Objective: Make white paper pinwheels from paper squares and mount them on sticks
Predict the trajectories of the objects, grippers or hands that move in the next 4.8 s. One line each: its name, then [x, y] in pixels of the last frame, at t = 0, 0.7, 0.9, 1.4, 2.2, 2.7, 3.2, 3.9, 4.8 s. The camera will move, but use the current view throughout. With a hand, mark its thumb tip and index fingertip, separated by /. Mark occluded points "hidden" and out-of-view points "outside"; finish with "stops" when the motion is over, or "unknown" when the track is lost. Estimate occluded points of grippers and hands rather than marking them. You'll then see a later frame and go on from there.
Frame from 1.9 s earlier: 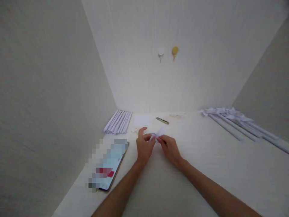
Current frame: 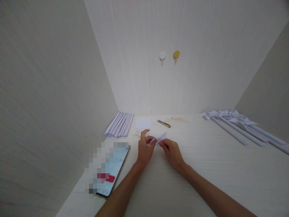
left hand: [155, 140]/[150, 131] [156, 140]/[150, 131] [156, 140]/[149, 132] [158, 141]/[157, 137] [159, 141]/[158, 138] [161, 143]/[161, 140] [157, 139]/[158, 138] stops

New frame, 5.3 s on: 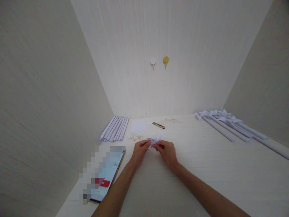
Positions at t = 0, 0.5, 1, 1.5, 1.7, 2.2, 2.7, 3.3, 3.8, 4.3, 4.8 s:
white paper pinwheel head: [154, 141] [155, 140] [156, 141] [156, 143] [154, 142] [156, 142] [160, 139] [163, 136] [165, 135] stops
left hand: [152, 142]/[153, 141] [152, 142]/[154, 142] [153, 142]/[155, 143] [153, 142]/[156, 144] [152, 141]/[154, 142] [152, 142]/[153, 142] [150, 140]/[151, 140] [148, 137]/[149, 139] [132, 128]/[132, 130] [124, 129]/[125, 128] [130, 125]/[130, 125]
right hand: [154, 142]/[155, 149] [154, 142]/[156, 150] [153, 144]/[158, 138] [153, 143]/[156, 144] [153, 144]/[155, 142] [152, 145]/[153, 142] [156, 140]/[158, 140] [160, 138]/[160, 135] [162, 137]/[162, 136] stops

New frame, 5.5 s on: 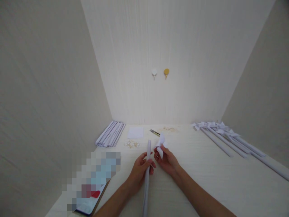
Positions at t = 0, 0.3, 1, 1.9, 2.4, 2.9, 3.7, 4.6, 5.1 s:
white paper pinwheel head: [160, 145] [161, 148] [160, 147] [158, 148] [156, 151] [144, 142] [158, 123] [222, 130] [222, 130]
rolled white paper stick: [147, 177] [143, 177] [143, 175] [145, 176] [149, 178] [149, 174] [172, 139] [243, 148] [244, 146]
left hand: [153, 158]/[153, 154] [150, 158]/[154, 151] [151, 157]/[152, 149] [153, 160]/[154, 149] [156, 164]/[158, 167] [149, 155]/[150, 159] [141, 152]/[137, 147] [143, 153]/[141, 149] [143, 154]/[141, 149]
right hand: [159, 145]/[160, 146] [161, 144]/[160, 146] [160, 145]/[159, 147] [159, 148]/[158, 147] [157, 149]/[156, 145] [163, 140]/[155, 144] [176, 146]/[179, 143] [250, 156]/[252, 155] [250, 154]/[253, 154]

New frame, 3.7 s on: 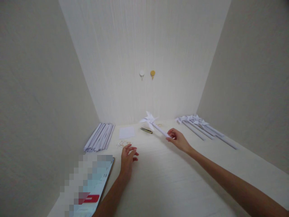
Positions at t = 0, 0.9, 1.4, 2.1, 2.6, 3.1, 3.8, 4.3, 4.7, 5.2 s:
white paper pinwheel head: [150, 120] [198, 121] [198, 121] [202, 123] [208, 122] stops
rolled white paper stick: [163, 133] [212, 132] [212, 131] [219, 134] [224, 134] [223, 134] [223, 134] [220, 133] stops
left hand: [137, 148]/[132, 145] [139, 149]/[136, 146] [139, 149]/[136, 146] [140, 149]/[136, 146] [140, 149]/[136, 146] [140, 149]/[137, 146] [140, 149]/[137, 146] [142, 149]/[140, 153] [140, 150]/[139, 154] [134, 131]/[133, 133]
right hand: [167, 138]/[169, 135] [216, 137]/[218, 136] [217, 136]/[218, 136] [228, 140]/[229, 140] [232, 139]/[232, 138] [224, 135]/[226, 135] [224, 138]/[226, 138] [207, 125]/[209, 126] [150, 141]/[150, 143] [147, 140]/[148, 142]

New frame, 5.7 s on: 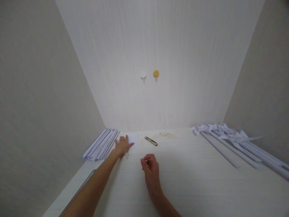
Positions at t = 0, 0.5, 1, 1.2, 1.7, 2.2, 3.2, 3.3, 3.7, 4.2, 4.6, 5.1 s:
white paper square: [131, 140] [132, 139] [133, 133] [135, 151] [138, 182] [137, 172] [135, 166] [133, 165] [139, 185] [137, 180] [138, 180] [137, 183]
left hand: [133, 142]/[126, 136] [133, 141]/[127, 135] [133, 137]/[132, 136] [135, 151]/[138, 154] [133, 181]/[139, 184] [133, 169]/[134, 169] [129, 167]/[131, 167] [129, 167]/[130, 167] [133, 180]/[135, 178] [130, 174]/[131, 172] [131, 171]/[131, 172] [134, 173]/[133, 163]
right hand: [142, 159]/[143, 162] [141, 159]/[142, 162] [142, 158]/[144, 161] [149, 159]/[150, 152] [146, 174]/[147, 174] [141, 175]/[145, 167] [145, 168]/[149, 173] [142, 174]/[146, 176] [146, 166]/[142, 181] [142, 189]/[138, 183] [142, 180]/[141, 186] [138, 181]/[142, 186]

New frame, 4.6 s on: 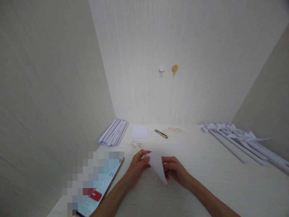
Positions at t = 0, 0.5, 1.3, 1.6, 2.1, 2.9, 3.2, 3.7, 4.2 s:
white paper square: [157, 165] [157, 167] [152, 164] [159, 174] [162, 171] [162, 162] [164, 162] [161, 163] [162, 169]
left hand: [151, 156]/[149, 158] [153, 158]/[149, 151] [150, 155]/[152, 156] [156, 162]/[159, 167] [151, 169]/[159, 154] [154, 162]/[160, 154] [150, 168]/[162, 158] [153, 173]/[156, 155] [159, 167]/[160, 162]
right hand: [161, 165]/[160, 169] [159, 165]/[161, 170] [166, 154]/[161, 152] [158, 160]/[161, 164] [159, 158]/[160, 160] [165, 152]/[165, 152] [171, 147]/[165, 150] [167, 152]/[165, 148] [163, 157]/[160, 149]

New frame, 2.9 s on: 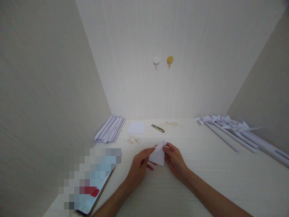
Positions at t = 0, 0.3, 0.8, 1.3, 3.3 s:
white paper square: [158, 156] [161, 155] [158, 156] [158, 162] [150, 164]
left hand: [150, 156]/[156, 148] [146, 162]/[158, 152] [150, 166]/[152, 149] [155, 160]/[157, 155] [148, 153]/[152, 159]
right hand: [161, 146]/[161, 145] [167, 141]/[161, 144] [163, 145]/[161, 141] [159, 150]/[155, 143] [147, 176]/[151, 175]

